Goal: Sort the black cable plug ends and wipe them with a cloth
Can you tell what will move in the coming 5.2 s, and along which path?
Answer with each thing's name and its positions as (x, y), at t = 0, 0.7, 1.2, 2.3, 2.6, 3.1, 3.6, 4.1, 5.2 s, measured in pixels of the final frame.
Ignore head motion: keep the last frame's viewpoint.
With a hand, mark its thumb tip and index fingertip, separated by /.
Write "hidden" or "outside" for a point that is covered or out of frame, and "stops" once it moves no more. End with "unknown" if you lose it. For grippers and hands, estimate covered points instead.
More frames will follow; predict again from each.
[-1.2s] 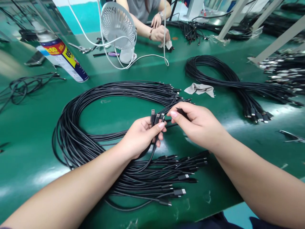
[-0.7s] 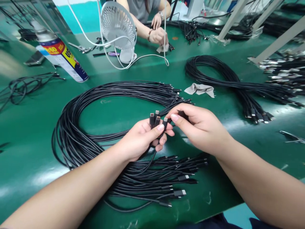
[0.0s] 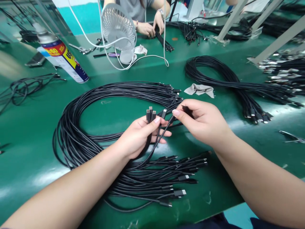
bunch of black USB cables: (154, 123) (160, 124) (158, 122) (157, 122) (158, 121) (159, 122) (162, 125) stops
left hand: (166, 120)/(167, 124) (170, 126)/(171, 132) (166, 124)/(169, 127) (167, 125)/(165, 130) (167, 125)/(166, 129) (169, 126)/(168, 131) (175, 132)/(173, 135) (174, 131)/(173, 135) (176, 135)/(169, 133)
right hand: (172, 112)/(177, 120) (166, 118)/(169, 126) (176, 126)/(167, 128) (178, 125)/(166, 119) (179, 126)/(166, 118) (175, 125)/(166, 122) (172, 116)/(178, 124) (171, 124)/(168, 130) (170, 125)/(170, 129)

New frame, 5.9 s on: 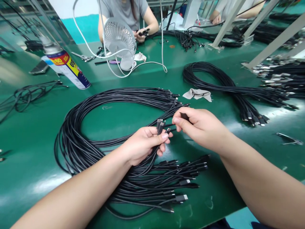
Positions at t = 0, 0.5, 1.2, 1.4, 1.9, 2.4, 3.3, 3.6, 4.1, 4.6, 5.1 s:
bunch of black USB cables: (161, 129) (161, 130) (151, 125) (151, 125) (151, 126) (152, 126) (155, 127) stops
left hand: (173, 134)/(171, 137) (173, 134)/(174, 140) (169, 129)/(160, 127) (169, 130)/(160, 127) (169, 133)/(159, 128) (169, 132)/(159, 129) (174, 137)/(162, 131) stops
right hand: (172, 120)/(176, 127) (169, 126)/(170, 134) (171, 127)/(164, 129) (172, 126)/(165, 127) (172, 128)/(165, 124) (175, 128)/(164, 121) (169, 123)/(166, 129) (170, 124)/(167, 130) (171, 125)/(167, 129) stops

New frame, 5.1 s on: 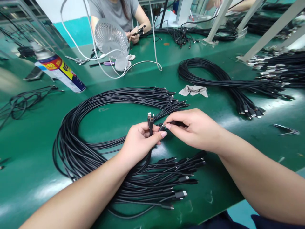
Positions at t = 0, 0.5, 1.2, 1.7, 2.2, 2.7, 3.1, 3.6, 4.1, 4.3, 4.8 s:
bunch of black USB cables: (152, 127) (152, 127) (153, 126) (153, 126) (161, 133) (157, 127) (155, 125) stops
left hand: (171, 138)/(161, 132) (171, 138)/(161, 132) (171, 136)/(160, 131) (168, 134)/(163, 127) (173, 142)/(175, 142) (165, 128)/(169, 133) (164, 125)/(167, 129) (163, 125)/(162, 132) stops
right hand: (168, 126)/(164, 131) (165, 124)/(168, 129) (180, 119)/(184, 124) (180, 119)/(175, 112) (165, 126)/(164, 126) (170, 119)/(169, 119) (172, 126)/(166, 130) (169, 127)/(165, 128) (171, 127)/(164, 125) (171, 126)/(163, 123) (174, 126)/(163, 121)

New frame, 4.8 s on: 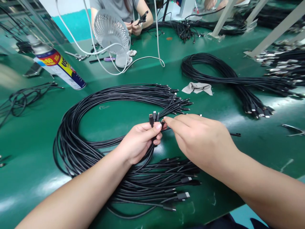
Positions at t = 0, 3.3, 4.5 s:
left hand: (166, 125)/(164, 131) (165, 122)/(167, 128) (173, 135)/(167, 133)
right hand: (177, 125)/(165, 119) (187, 121)/(190, 127) (166, 121)/(168, 129)

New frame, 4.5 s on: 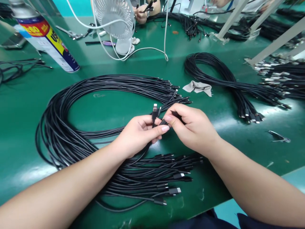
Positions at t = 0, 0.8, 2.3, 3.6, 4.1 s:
left hand: (172, 131)/(166, 130) (170, 125)/(162, 131) (169, 125)/(162, 131) (168, 126)/(161, 133) (171, 129)/(166, 129)
right hand: (165, 117)/(167, 125) (170, 119)/(163, 118) (173, 122)/(163, 117) (173, 122)/(165, 120) (167, 117)/(161, 121)

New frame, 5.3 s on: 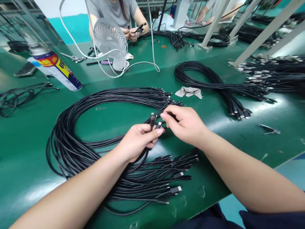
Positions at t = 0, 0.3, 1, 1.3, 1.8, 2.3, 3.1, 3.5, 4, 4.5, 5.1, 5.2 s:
bunch of black USB cables: (154, 125) (154, 124) (158, 126) (159, 128) (157, 128) (160, 137) (158, 123) (157, 122) (155, 123) stops
left hand: (167, 131)/(159, 136) (166, 129)/(167, 133) (167, 132)/(163, 141) (167, 139)/(168, 129) (167, 137)/(162, 130) (171, 151)/(163, 145) (161, 124)/(164, 132) (161, 124)/(166, 132) (162, 125)/(166, 134) (163, 126)/(159, 142) stops
right hand: (162, 116)/(165, 123) (169, 112)/(165, 113) (159, 121)/(157, 122) (161, 121)/(160, 126) (164, 121)/(163, 128) (162, 118)/(165, 126) (163, 116)/(162, 115) (167, 123)/(162, 125) (167, 123)/(161, 125) (165, 124)/(161, 123) stops

